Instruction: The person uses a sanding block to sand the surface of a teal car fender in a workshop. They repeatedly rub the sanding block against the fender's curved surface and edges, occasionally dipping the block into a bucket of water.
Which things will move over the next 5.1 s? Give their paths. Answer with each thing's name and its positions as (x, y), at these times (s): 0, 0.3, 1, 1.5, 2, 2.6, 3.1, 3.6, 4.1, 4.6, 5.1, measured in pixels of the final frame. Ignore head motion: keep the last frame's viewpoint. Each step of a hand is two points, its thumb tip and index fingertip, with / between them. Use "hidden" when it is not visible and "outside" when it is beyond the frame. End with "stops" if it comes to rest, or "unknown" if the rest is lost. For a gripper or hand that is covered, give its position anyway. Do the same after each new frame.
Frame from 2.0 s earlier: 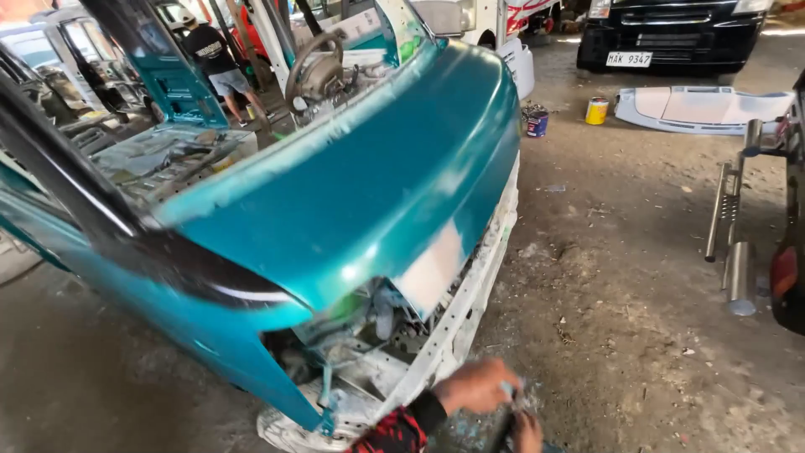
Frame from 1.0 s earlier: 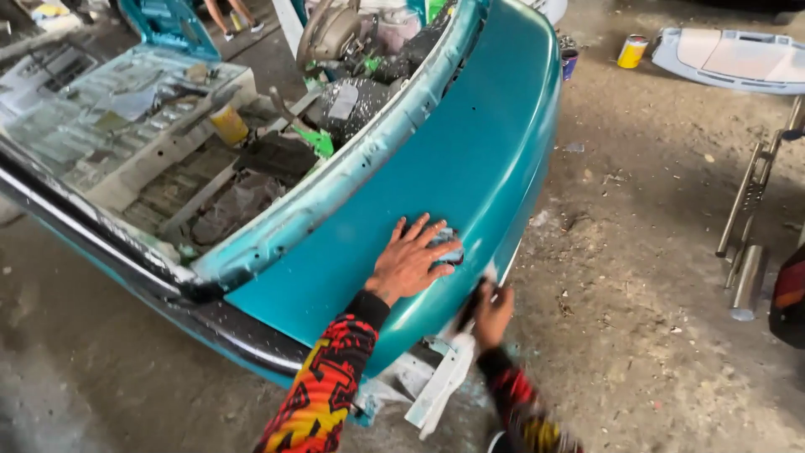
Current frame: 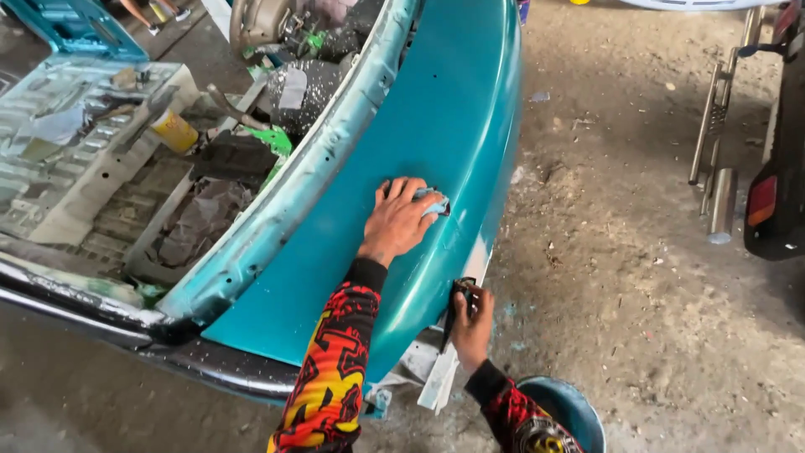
black sanding block: (455, 310) (463, 300) (468, 285) (469, 287) (484, 245) (463, 304) (484, 253) (464, 305) (464, 305) (473, 280) (490, 240)
right hand: (465, 285)/(474, 280) (471, 274)/(479, 273) (474, 263)/(487, 264) (475, 259)/(488, 259) (490, 225)/(505, 224) (490, 280)/(474, 292) (507, 235)/(492, 247) (492, 276)/(479, 292) (493, 274)/(476, 287) (480, 264)/(485, 259) (491, 228)/(498, 226)

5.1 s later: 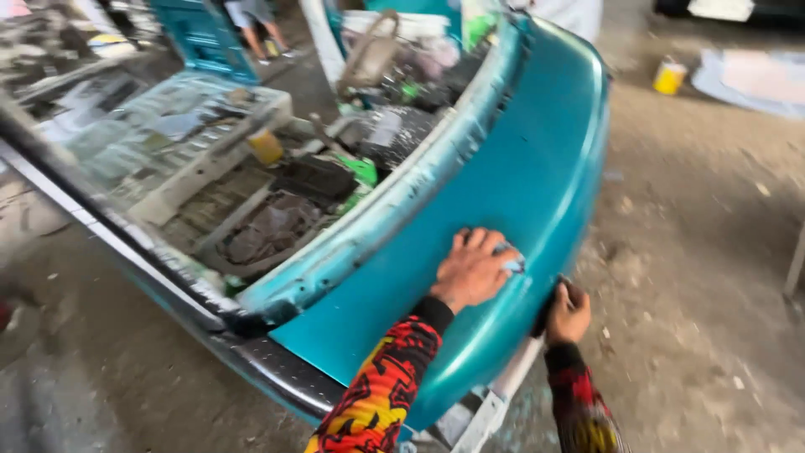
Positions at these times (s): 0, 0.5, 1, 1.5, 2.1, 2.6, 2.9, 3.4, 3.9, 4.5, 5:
black sanding block: (551, 306) (524, 359) (521, 357) (534, 332) (530, 352) (508, 393) (534, 343) (526, 369) (523, 358) (537, 319) (503, 372)
small light blue sponge: (511, 260) (499, 253) (487, 246) (487, 246) (490, 240) (488, 244) (487, 242) (493, 243) (494, 241) (518, 275) (536, 276)
left hand: (505, 275)/(508, 261) (531, 300)/(525, 297) (492, 257)/(489, 242) (494, 255)/(487, 244) (495, 253)/(487, 244) (495, 252)/(487, 242) (494, 258)/(488, 246) (497, 252)/(493, 241) (499, 249)/(494, 241) (541, 280)/(533, 282) (570, 271)/(547, 282)
right hand: (554, 292)/(561, 293) (535, 334)/(539, 330) (534, 327)/(537, 326) (546, 310)/(552, 309) (540, 334)/(549, 332) (525, 362)/(541, 359) (545, 338)/(558, 338) (535, 350)/(539, 348) (542, 335)/(545, 340) (544, 308)/(550, 309) (521, 350)/(532, 345)

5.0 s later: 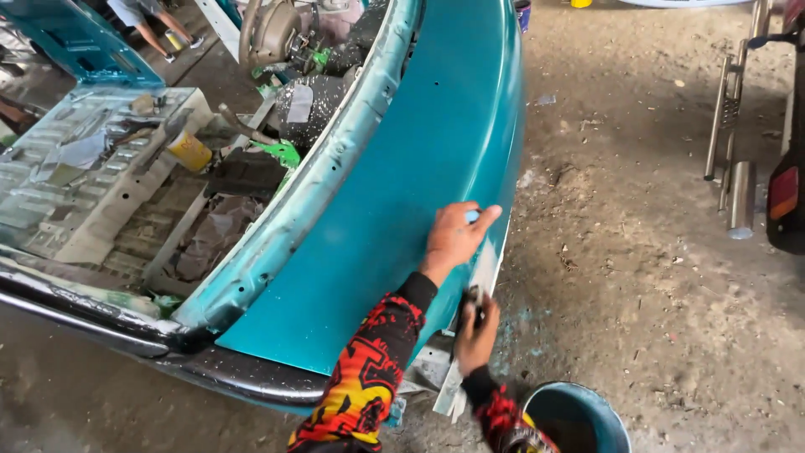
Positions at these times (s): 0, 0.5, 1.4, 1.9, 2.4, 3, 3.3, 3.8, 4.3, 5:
black sanding block: (467, 312) (480, 286) (499, 246) (494, 260) (475, 305) (498, 277) (496, 274) (486, 285) (474, 313) (471, 321)
small light blue sponge: (472, 216) (317, 322) (322, 312) (329, 315) (327, 316) (325, 329) (326, 322) (326, 317) (330, 318) (324, 327)
left hand: (501, 204)/(484, 219) (348, 314)/(337, 308) (344, 311)/(334, 304) (354, 318)/(344, 313) (352, 313)/(340, 304) (349, 319)/(337, 310) stops
right hand: (479, 287)/(489, 280) (491, 261)/(493, 258) (507, 219)/(513, 228) (510, 245)/(524, 245) (491, 279)/(493, 273) (505, 257)/(509, 262) (505, 260)/(508, 264) (496, 275)/(501, 272) (486, 287)/(490, 284) (481, 301)/(484, 297)

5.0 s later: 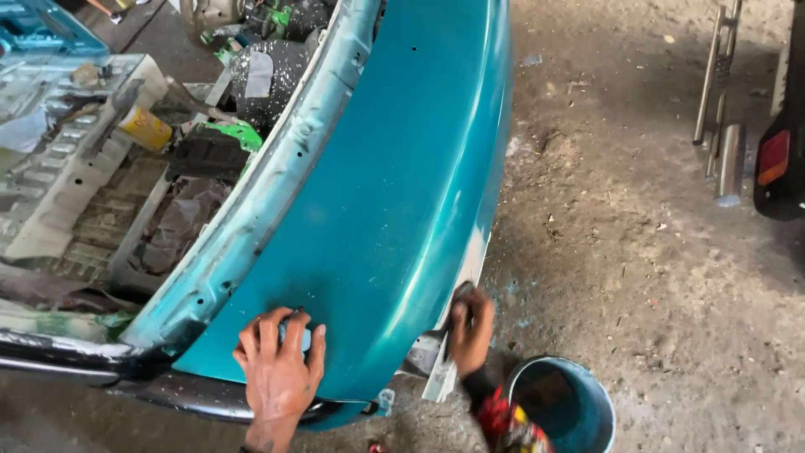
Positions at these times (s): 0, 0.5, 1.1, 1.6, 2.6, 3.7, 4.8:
black sanding block: (457, 311) (471, 284) (486, 205) (469, 286) (486, 238) (464, 313) (478, 263)
small light blue sponge: (296, 336) (298, 331) (295, 332) (299, 337) (296, 334) (293, 333) (442, 231)
left hand: (321, 323)/(307, 314) (326, 321)/(312, 313) (321, 328)/(307, 326) (323, 326)/(307, 319) (321, 327)/(307, 319) (319, 326)/(305, 318) (477, 229)/(463, 238)
right hand: (468, 291)/(470, 285) (473, 275)/(480, 260) (485, 213)/(483, 205) (470, 278)/(480, 255) (489, 232)/(494, 219) (471, 296)/(476, 282) (480, 255)/(488, 248)

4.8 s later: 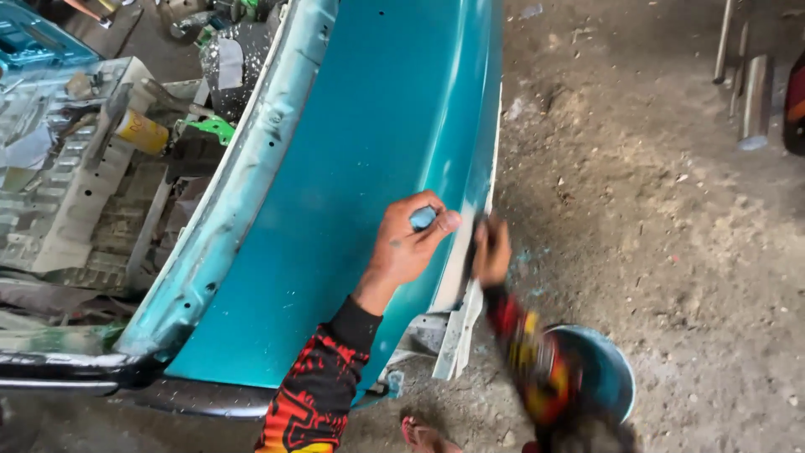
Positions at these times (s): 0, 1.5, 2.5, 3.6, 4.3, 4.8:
black sanding block: (478, 245) (486, 225) (461, 274) (481, 180) (466, 247) (477, 206)
small light blue sponge: (423, 219) (232, 325) (230, 328) (235, 320) (232, 331) (231, 335)
left hand: (459, 214)/(445, 224) (256, 313)/(242, 305) (254, 315)/(241, 306) (258, 324)/(245, 315) stops
right hand: (479, 237)/(487, 228) (487, 217)/(492, 208) (469, 258)/(471, 252) (483, 177)/(494, 174) (469, 228)/(472, 224) (481, 196)/(486, 195)

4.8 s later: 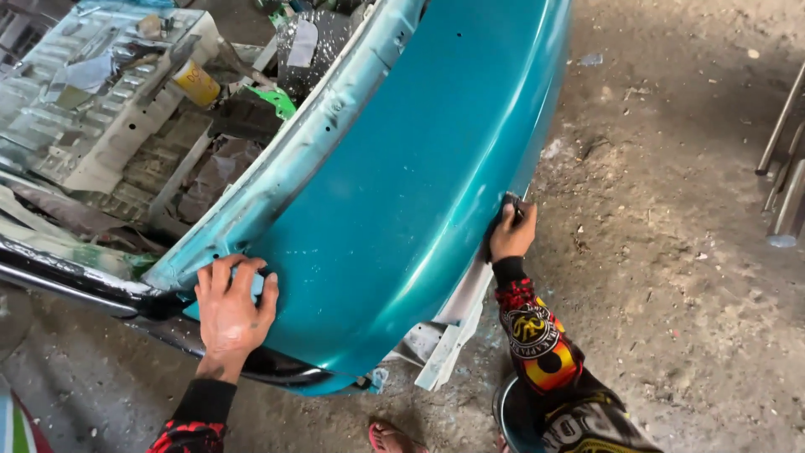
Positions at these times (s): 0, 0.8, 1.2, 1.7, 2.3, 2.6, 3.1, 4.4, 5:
black sanding block: (502, 221) (502, 224) (496, 245) (490, 247) (485, 251) (492, 248) (501, 239) (476, 271) (488, 254)
right hand: (508, 213)/(513, 213) (508, 216)/(511, 222) (506, 228)/(513, 233) (501, 236)/(507, 233) (499, 234)/(508, 233) (503, 228)/(509, 230) (513, 222)/(518, 225) (487, 249)/(491, 239) (495, 242)/(502, 233)

